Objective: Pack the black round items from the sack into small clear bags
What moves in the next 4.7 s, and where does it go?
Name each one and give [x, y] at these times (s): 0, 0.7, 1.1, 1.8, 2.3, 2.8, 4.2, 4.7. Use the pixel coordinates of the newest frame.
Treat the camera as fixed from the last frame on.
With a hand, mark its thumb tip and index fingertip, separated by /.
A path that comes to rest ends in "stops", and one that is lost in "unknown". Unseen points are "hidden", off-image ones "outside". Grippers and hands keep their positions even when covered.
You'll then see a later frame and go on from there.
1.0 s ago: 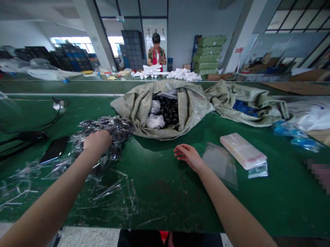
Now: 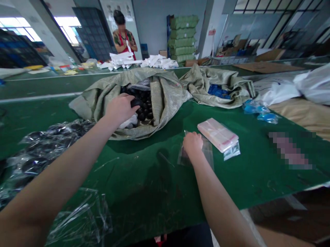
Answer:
black round item: [136, 103] [137, 150] [138, 152] hidden hidden hidden hidden hidden
small clear plastic bag: [194, 151] [162, 140] [151, 133] [151, 142] [139, 125] [133, 126] [129, 118] [129, 118]
left hand: [140, 108]/[134, 102] [140, 142]/[143, 142] [145, 134]/[148, 137] [149, 137]/[152, 138] [136, 125]/[136, 129] [133, 123]/[132, 131] [121, 124]/[118, 137] [122, 126]/[121, 134]
right hand: [186, 137]/[186, 138] [159, 140]/[154, 136] [149, 147]/[148, 140] [156, 139]/[156, 136] [149, 122]/[147, 119] [140, 120]/[138, 115] [138, 117]/[135, 111] [140, 120]/[136, 114]

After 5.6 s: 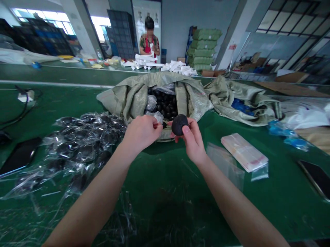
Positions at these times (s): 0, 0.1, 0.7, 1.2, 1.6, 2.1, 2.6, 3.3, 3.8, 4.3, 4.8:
black round item: [179, 125] [176, 128] [175, 128] [175, 130] [175, 130] [172, 130] [171, 128] [171, 127] [172, 127] [171, 128] [172, 122]
small clear plastic bag: [158, 120] [159, 121] [163, 126] [165, 127] [168, 124] [167, 123] [167, 123] [167, 121] [167, 119] [167, 121] [168, 115]
left hand: [160, 126]/[156, 132] [164, 129]/[159, 134] [166, 128]/[162, 135] [166, 122]/[162, 133] [171, 129]/[167, 137] [169, 126]/[164, 133] [171, 128]/[165, 131] [170, 127]/[165, 132] [171, 129]/[168, 133] [170, 129]/[166, 132] [173, 132]/[167, 133]
right hand: [182, 128]/[177, 125] [181, 128]/[176, 125] [172, 136]/[176, 125] [175, 137]/[174, 126] [173, 134]/[175, 125] [173, 136]/[171, 127] [171, 134]/[169, 126] [173, 132]/[170, 122] [175, 132]/[172, 122] [173, 133]/[169, 124] [176, 131]/[173, 121]

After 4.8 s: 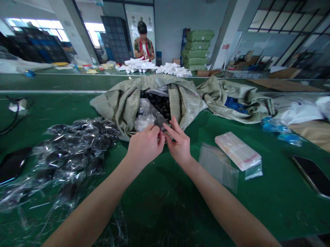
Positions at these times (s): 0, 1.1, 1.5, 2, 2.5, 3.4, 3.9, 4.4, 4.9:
black round item: [160, 125] [159, 134] [160, 135] [156, 165] [159, 168] [167, 160] [168, 161] [162, 158] [160, 157]
small clear plastic bag: [156, 117] [158, 132] [159, 132] [157, 156] [160, 164] [163, 158] [166, 158] [164, 156] [162, 155]
left hand: [161, 134]/[157, 136] [155, 128]/[154, 138] [154, 127]/[152, 135] [154, 151]/[150, 156] [153, 153]/[151, 153] [151, 155]/[154, 152] [163, 160]/[165, 158] [158, 153]/[156, 155] [157, 153]/[154, 155]
right hand: [165, 133]/[161, 124] [165, 134]/[166, 129] [169, 126]/[169, 119] [167, 150]/[168, 143] [169, 152]/[169, 157] [169, 145]/[170, 150] [174, 145]/[174, 151] [172, 145]/[173, 151] [172, 155]/[171, 157]

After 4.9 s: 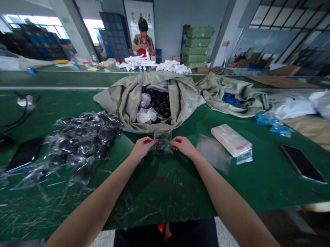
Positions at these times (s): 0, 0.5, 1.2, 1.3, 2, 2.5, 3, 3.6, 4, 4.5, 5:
black round item: [161, 145] [162, 146] [160, 143] [160, 142] [162, 143] [168, 144] stops
left hand: [157, 141]/[155, 143] [158, 138]/[157, 138] [159, 133]/[155, 134] [158, 133]/[155, 134] [158, 132]/[155, 132] [172, 134]/[173, 132] [171, 133]/[169, 133] [172, 133]/[171, 133] [169, 132]/[169, 133] [141, 119]/[137, 122] [162, 138]/[161, 138]
right hand: [171, 143]/[171, 145] [170, 135]/[170, 137] [172, 135]/[174, 136] [172, 135]/[174, 135] [172, 132]/[170, 134] [173, 134]/[169, 133] [173, 134]/[169, 134] [174, 135]/[168, 134] [173, 136]/[169, 135] [175, 133]/[173, 133] [176, 132]/[175, 132]

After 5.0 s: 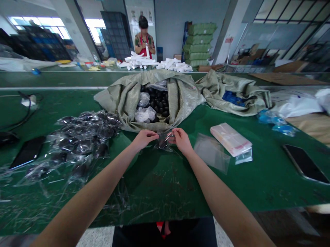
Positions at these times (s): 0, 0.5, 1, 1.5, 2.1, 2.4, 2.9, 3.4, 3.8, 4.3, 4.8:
black round item: [163, 143] [161, 143] [160, 142] [161, 143] [159, 142] [160, 143] [160, 143] [160, 143] [160, 140] [160, 138] [158, 137]
small clear plastic bag: [164, 141] [162, 140] [161, 142] [161, 143] [159, 142] [160, 142] [160, 142] [160, 142] [160, 139] [160, 137] [158, 137]
left hand: [159, 137]/[159, 137] [157, 138]/[156, 139] [155, 139]/[154, 138] [154, 139]/[156, 139] [153, 139]/[153, 134] [154, 139]/[153, 146] [156, 146]/[155, 149] [158, 147]/[156, 147] [155, 141]/[154, 143] [156, 140]/[155, 142] [154, 138]/[154, 141]
right hand: [174, 131]/[173, 131] [170, 134]/[170, 132] [168, 138]/[167, 136] [170, 139]/[168, 138] [167, 139]/[167, 136] [167, 141]/[166, 136] [167, 143]/[166, 136] [167, 143]/[167, 135] [166, 138]/[168, 135] [167, 139]/[169, 135] [167, 135]/[167, 138]

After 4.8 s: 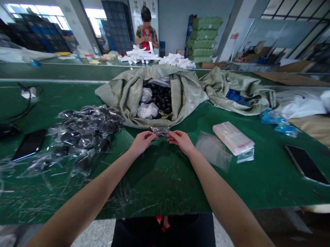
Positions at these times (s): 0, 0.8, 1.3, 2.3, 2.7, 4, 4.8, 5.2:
left hand: [157, 135]/[156, 137] [156, 135]/[156, 137] [157, 136]/[157, 138] [158, 137]/[158, 140] [157, 136]/[155, 139] [157, 136]/[156, 137] [151, 131]/[150, 134] [99, 115]/[99, 115]

